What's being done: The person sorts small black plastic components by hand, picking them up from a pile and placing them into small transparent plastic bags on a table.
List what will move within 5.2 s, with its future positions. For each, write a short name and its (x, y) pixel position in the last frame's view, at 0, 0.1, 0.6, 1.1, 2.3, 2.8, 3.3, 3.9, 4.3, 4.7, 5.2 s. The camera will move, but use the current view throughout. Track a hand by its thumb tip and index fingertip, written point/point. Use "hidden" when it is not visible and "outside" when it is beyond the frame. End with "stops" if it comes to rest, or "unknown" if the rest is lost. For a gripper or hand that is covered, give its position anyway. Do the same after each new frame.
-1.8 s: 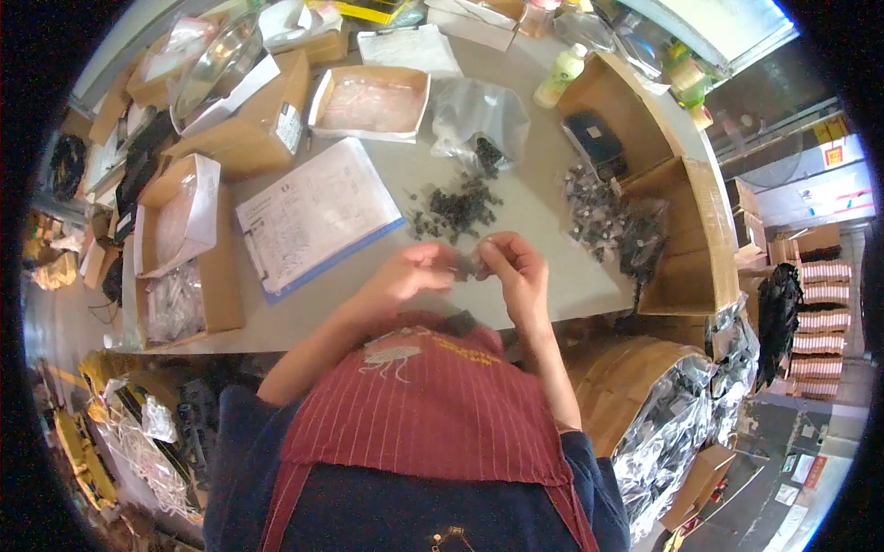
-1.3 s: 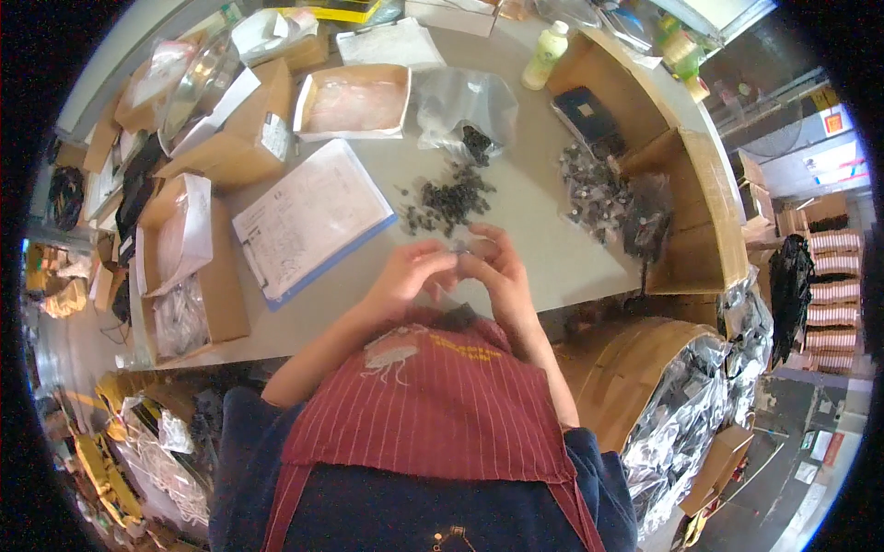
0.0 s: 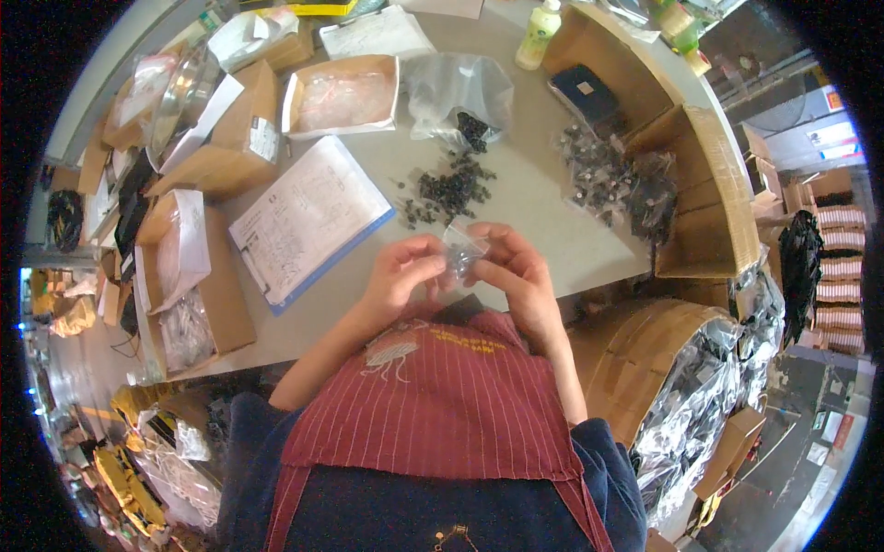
small clear plastic bag: (460, 255) (460, 256) (456, 256) (450, 262) (544, 240) hidden hidden hidden hidden hidden hidden
small clear plastic bag: hidden hidden hidden hidden hidden hidden (347, 103) (421, 228) (408, 240) (405, 235) (410, 245)
left hand: (439, 260)/(449, 268) (439, 260)/(450, 269) (440, 264)/(448, 263) (448, 284)/(450, 264) (444, 289)/(445, 275) (367, 108)/(364, 103) (354, 98)/(354, 101) (418, 224)/(425, 227) (402, 232)/(408, 226) (385, 229)/(393, 226) (417, 263)/(406, 230)
right hand: (479, 266)/(473, 231) (482, 263)/(475, 228) (475, 266)/(475, 228) (467, 278)/(470, 233) (552, 246)/(547, 236) (538, 228)/(533, 219) (535, 224)/(531, 215) (449, 223)/(446, 218) (453, 245)/(448, 233) (417, 249)/(419, 235) (421, 248)/(428, 221)

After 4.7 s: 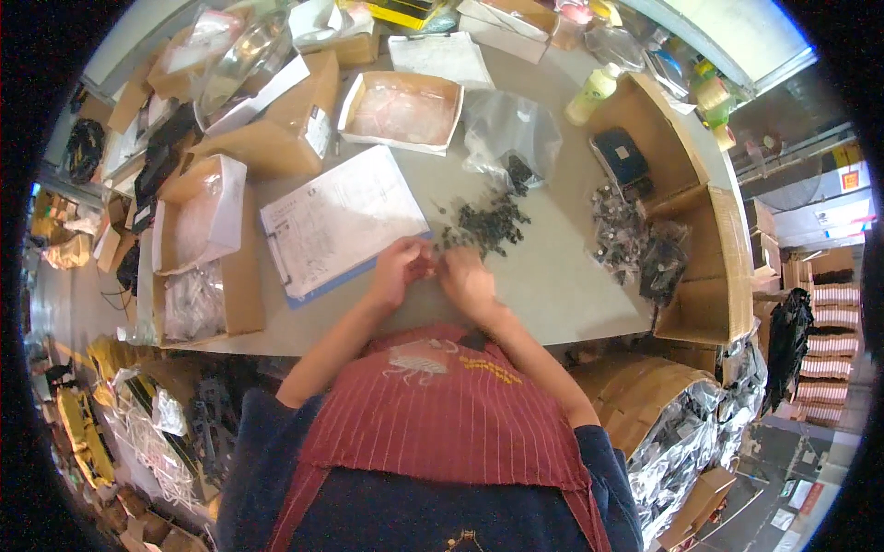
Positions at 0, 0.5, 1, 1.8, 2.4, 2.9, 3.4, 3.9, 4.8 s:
small clear plastic bag: (434, 258) (438, 269) (436, 287) (453, 290) (461, 283) (464, 284) (464, 283) (465, 283) (458, 288)
left hand: (418, 249)/(425, 247) (441, 286)/(435, 253) (442, 288)/(445, 283) (458, 295)/(451, 293) (464, 286)/(464, 276) (465, 292)/(470, 278) (468, 292)/(469, 277) (469, 290)/(469, 279) (474, 292)/(455, 281)
right hand: (442, 273)/(447, 260) (451, 273)/(460, 250) (479, 277)/(479, 257) (521, 286)/(519, 260) (506, 272)/(505, 260) (503, 273)/(509, 258) (497, 264)/(500, 250) (494, 288)/(486, 276) (492, 261)/(495, 249)

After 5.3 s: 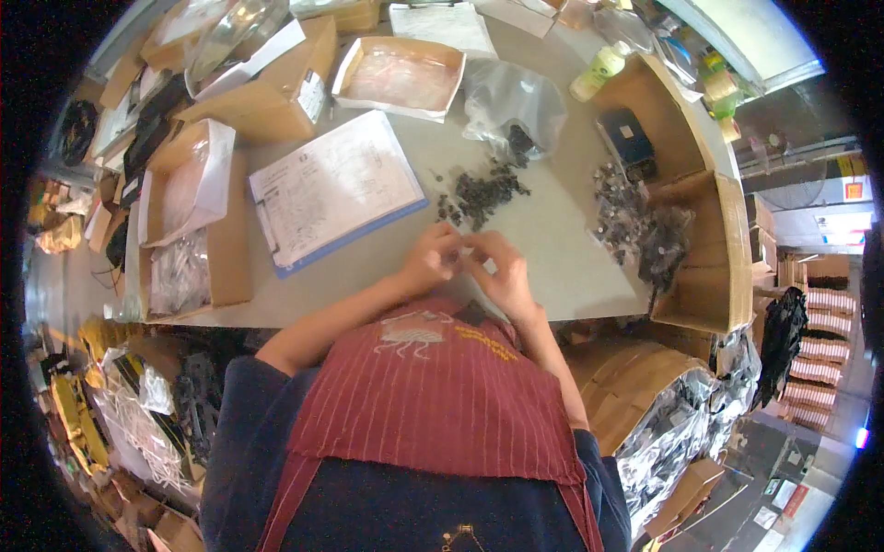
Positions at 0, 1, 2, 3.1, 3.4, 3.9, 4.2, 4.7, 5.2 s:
small clear plastic bag: (457, 254) (456, 261) (456, 251) (461, 245) (468, 246) (468, 249) (473, 247) (476, 249) (484, 250)
left hand: (469, 264)/(457, 254) (467, 265)/(459, 253) (458, 252)/(457, 245) (457, 253)/(468, 233) (460, 259)/(472, 242) (460, 248)/(462, 236) (461, 257)/(464, 234) (461, 257)/(466, 232) (463, 259)/(474, 227)
right hand: (472, 257)/(472, 243) (476, 262)/(475, 244) (476, 255)/(479, 244) (491, 245)/(490, 236) (484, 253)/(485, 244) (483, 257)/(486, 238) (487, 258)/(491, 234) (487, 265)/(494, 235) (497, 270)/(507, 240)

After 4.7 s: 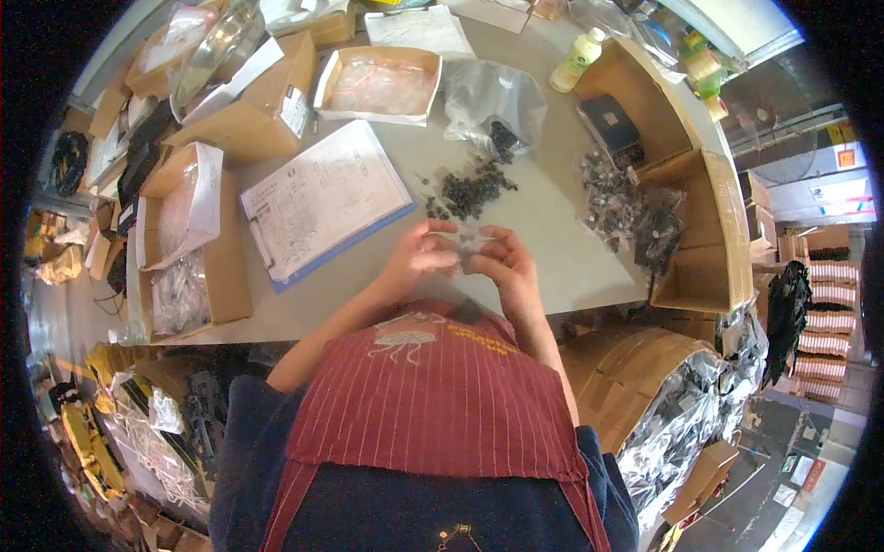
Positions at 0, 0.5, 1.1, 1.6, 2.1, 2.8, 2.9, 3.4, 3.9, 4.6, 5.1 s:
small clear plastic bag: hidden hidden hidden hidden hidden hidden hidden hidden (413, 130) (441, 235) (440, 252)
left hand: (451, 257)/(454, 231) (452, 258)/(460, 226) (458, 261)/(462, 226) (435, 174)/(435, 159) (408, 101)/(404, 103) (404, 99)/(401, 105) (403, 94)/(405, 100) (407, 107)/(403, 104) (413, 114)/(417, 126) (435, 226)/(440, 228) (438, 242)/(435, 246)
right hand: (477, 262)/(482, 232) (487, 266)/(495, 235) (475, 266)/(482, 237) (577, 233)/(576, 220) (541, 248)/(537, 240) (539, 244)/(536, 237) (538, 245)/(536, 238) (505, 226)/(503, 215) (495, 217)/(495, 202) (450, 239)/(450, 240) (449, 263)/(441, 262)

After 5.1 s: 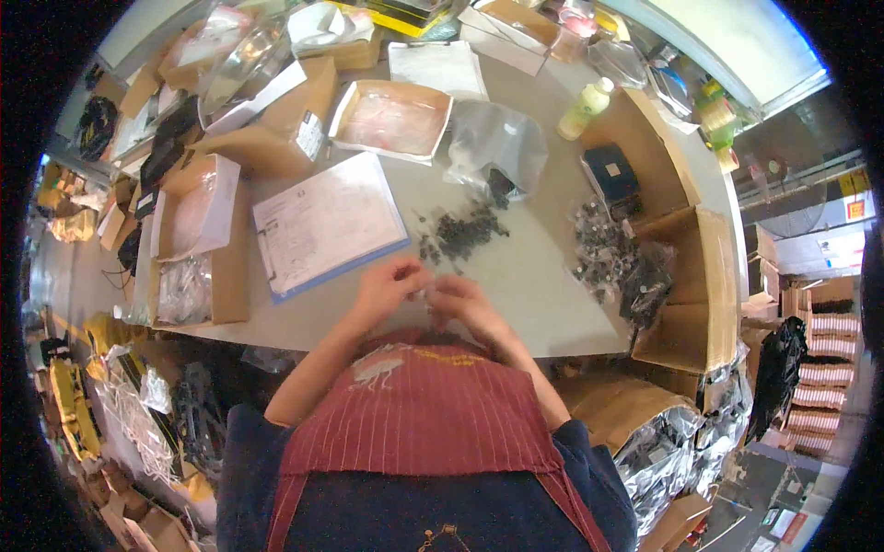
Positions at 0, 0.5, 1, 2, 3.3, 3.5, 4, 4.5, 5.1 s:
small clear plastic bag: (427, 288) (438, 275) (448, 280) (465, 290) stops
left hand: (426, 279)/(423, 282) (444, 286)/(434, 272) (430, 286)/(428, 275) (475, 304)/(455, 294) (474, 305)/(461, 293) (478, 304)/(456, 294) (473, 303)/(456, 293) (469, 302)/(455, 295) (466, 304)/(461, 289)
right hand: (433, 301)/(426, 298) (467, 290)/(446, 266) (453, 312)/(425, 293) (506, 288)/(507, 263) (490, 285)/(482, 276) (506, 282)/(503, 263) (494, 282)/(493, 272) (485, 287)/(490, 271) (471, 292)/(471, 280)

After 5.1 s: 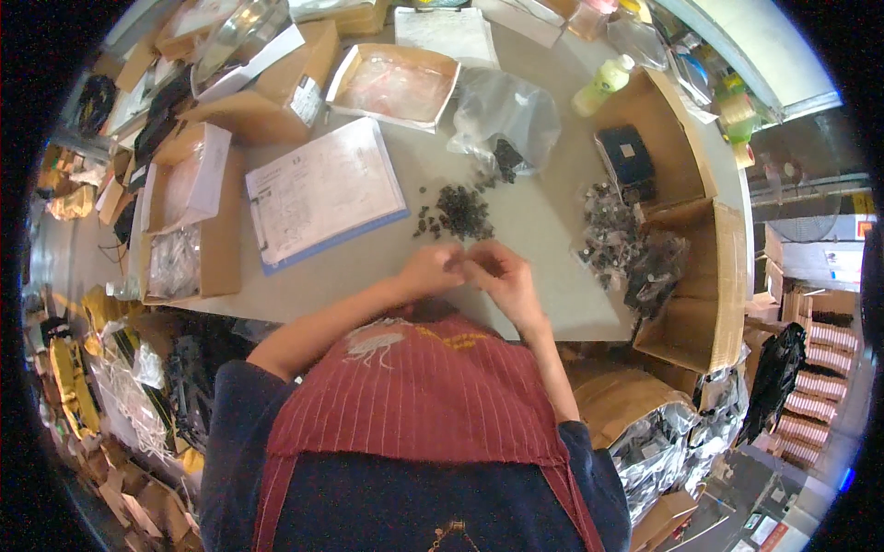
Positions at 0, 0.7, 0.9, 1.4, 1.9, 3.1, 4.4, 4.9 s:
small clear plastic bag: hidden hidden hidden hidden hidden (423, 76) (441, 259) (457, 250)
left hand: (464, 280)/(460, 264) (472, 277)/(448, 271) (467, 276)/(452, 267) (463, 287)/(469, 263) (455, 253)/(453, 248) (429, 86)/(423, 80) (451, 244)/(435, 245) (459, 265)/(449, 245)
right hand: (470, 269)/(470, 256) (493, 246)/(495, 232) (485, 256)/(486, 240) (470, 275)/(461, 264) (474, 261)/(477, 254) (529, 213)/(525, 207) (452, 274)/(451, 249) (488, 275)/(468, 247)

